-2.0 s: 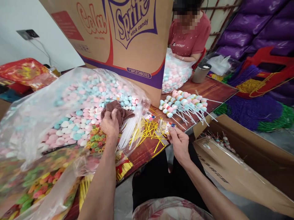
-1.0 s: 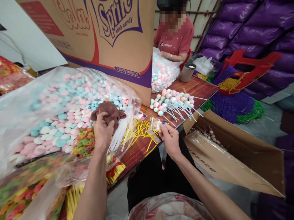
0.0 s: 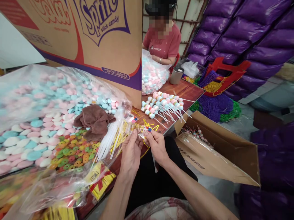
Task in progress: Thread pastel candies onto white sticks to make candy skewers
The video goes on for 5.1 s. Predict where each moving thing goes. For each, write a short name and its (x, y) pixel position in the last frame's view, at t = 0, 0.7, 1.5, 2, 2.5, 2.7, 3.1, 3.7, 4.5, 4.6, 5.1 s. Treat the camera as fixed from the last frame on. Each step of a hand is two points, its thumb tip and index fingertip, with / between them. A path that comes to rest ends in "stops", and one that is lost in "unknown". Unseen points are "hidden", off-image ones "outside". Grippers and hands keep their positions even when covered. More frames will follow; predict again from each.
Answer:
clear printed candy wrapper: (139, 131) (133, 135) (128, 130) (128, 130) (128, 135) (128, 135) (128, 134) (130, 135) (130, 133) (130, 133) (126, 134)
pastel candy skewer with pink end: hidden hidden (152, 115) (152, 132) (151, 138) (153, 136) (154, 134) (153, 143) (154, 137) (153, 136) (151, 138)
left hand: (138, 130)/(137, 130) (128, 131)/(125, 131) (118, 129)/(118, 133) (118, 127)/(118, 131) (122, 127)/(122, 130) (122, 128)/(121, 131) (122, 127)/(120, 131) (127, 128)/(127, 131) (125, 127)/(125, 130) (125, 127)/(124, 130) (118, 128)/(119, 129)
right hand: (145, 131)/(148, 142) (143, 129)/(149, 140) (164, 122)/(162, 123) (172, 135)/(170, 139) (171, 137)/(170, 142) (174, 137)/(172, 141) (176, 138)/(174, 141) (174, 140)/(173, 145) (176, 138)/(173, 141) (177, 139)/(172, 141) (174, 142)/(170, 145)

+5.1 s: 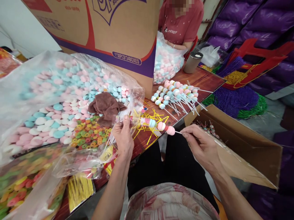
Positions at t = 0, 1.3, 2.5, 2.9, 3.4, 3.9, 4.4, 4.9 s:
clear printed candy wrapper: (136, 121) (136, 123) (138, 124) (138, 125) (136, 120) (139, 121) (142, 122) (145, 115)
pastel candy skewer with pink end: (161, 126) (160, 129) (155, 130) (152, 132) (149, 132) (148, 132) (149, 130) (151, 122)
left hand: (128, 115)/(129, 116) (129, 116)/(129, 120) (131, 115)/(133, 119) (133, 117)/(135, 118) (141, 119)/(145, 121) (142, 119)/(148, 123) (147, 121)/(152, 126) (155, 123)/(160, 126)
right hand: (185, 132)/(181, 135) (185, 135)/(181, 137) (173, 138)/(173, 146) (167, 141)/(168, 146) (162, 144)/(158, 145) (159, 146)/(158, 148) (158, 140)/(157, 146) (158, 135)/(154, 136)

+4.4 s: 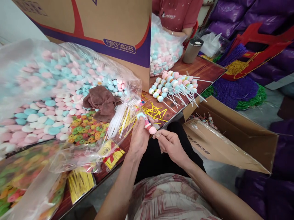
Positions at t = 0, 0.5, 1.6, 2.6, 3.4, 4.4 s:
clear printed candy wrapper: (139, 115) (142, 108) (139, 122) (137, 118) (137, 120) (135, 113)
pastel candy skewer with pink end: (147, 123) (148, 115) (148, 127) (140, 121) (140, 122) (135, 113)
left hand: (144, 114)/(150, 119) (152, 116)/(157, 118) (139, 110)/(144, 118) (139, 110)/(144, 115) (138, 111)/(142, 115) (145, 115)/(152, 117)
right hand: (156, 133)/(155, 139) (156, 128)/(152, 129) (163, 134)/(162, 140) (149, 132)/(147, 137) (147, 128)/(149, 137) (147, 132)/(150, 140)

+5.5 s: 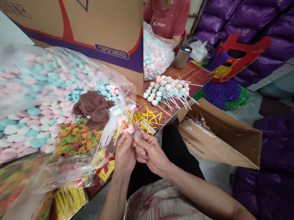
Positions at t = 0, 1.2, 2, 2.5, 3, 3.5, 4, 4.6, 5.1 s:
clear printed candy wrapper: (122, 119) (135, 115) (140, 113) (146, 115) (149, 116) (143, 114) (141, 116) (157, 115) (232, 113)
pastel candy skewer with pink end: (124, 122) (135, 116) (140, 114) (146, 116) (148, 117) (143, 116) (142, 118) (158, 116) (232, 113)
gold twist tie: hidden (147, 113) (141, 125) (145, 129) (145, 128) (145, 128) (152, 126) (162, 125) hidden
left hand: (131, 132)/(135, 130) (139, 125)/(136, 127) (141, 124)/(138, 127) (144, 127)/(140, 133) unknown
right hand: (135, 137)/(137, 144) (151, 108)/(153, 104) (143, 125)/(143, 128) (145, 128)/(147, 129) (145, 128)/(146, 128) (152, 129)/(145, 130) (155, 125)/(155, 131) (171, 135)/(165, 138) (210, 115)/(204, 114)

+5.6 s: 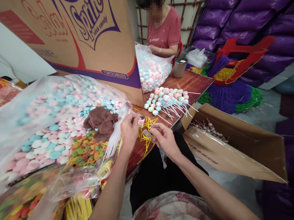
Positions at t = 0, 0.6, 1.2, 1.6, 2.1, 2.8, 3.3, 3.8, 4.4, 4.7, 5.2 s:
clear printed candy wrapper: (137, 120) (144, 130) (140, 131) (137, 135) (135, 129) (131, 126) (133, 132) (133, 132) (132, 133) (131, 134) (132, 127)
pastel candy skewer with blue end: hidden hidden hidden hidden (150, 110) (151, 125) (152, 133) (150, 134) (145, 136) (144, 138) (139, 133)
left hand: (138, 116)/(139, 118) (143, 128)/(142, 126) (142, 129)/(140, 129) (136, 132)/(136, 131) (126, 129)/(126, 130) (122, 128)/(125, 130) (127, 126)/(127, 129) (133, 127)/(133, 129) (132, 128)/(136, 129) (130, 129)/(135, 130) (139, 128)/(143, 131)
right hand: (150, 129)/(150, 129) (150, 129)/(154, 137) (147, 131)/(153, 138) (150, 127)/(154, 138) (157, 117)/(157, 120) (167, 132)/(164, 133) (170, 135)/(166, 137) (167, 137)/(163, 139) (161, 141)/(157, 143) (160, 145)/(156, 149) (153, 141)/(150, 146)

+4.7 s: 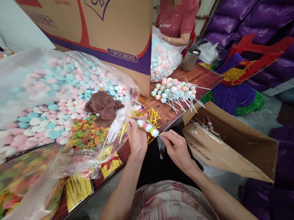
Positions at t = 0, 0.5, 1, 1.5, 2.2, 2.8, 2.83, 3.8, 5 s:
clear printed candy wrapper: (135, 122) (137, 115) (142, 110) (134, 123) (138, 118) (139, 114) (140, 114) (133, 116) (131, 118)
pastel candy skewer with blue end: (147, 127) (143, 121) (145, 117) (138, 128) (140, 121) (139, 115) (140, 115) (134, 117) (131, 120)
left hand: (135, 116)/(139, 118) (144, 117)/(147, 120) (147, 117)/(152, 121) (130, 112)/(136, 116) (143, 115)/(144, 120) (146, 119)/(149, 121) (147, 120)/(150, 122) (146, 121)/(147, 121) (134, 127)/(134, 130)
right hand: (163, 135)/(158, 139) (157, 131)/(153, 135) (153, 135)/(152, 140) (153, 140)/(155, 147) (151, 138)/(147, 140) (151, 138)/(154, 146) (152, 138)/(154, 146) (148, 136)/(150, 145) (155, 119)/(155, 122)

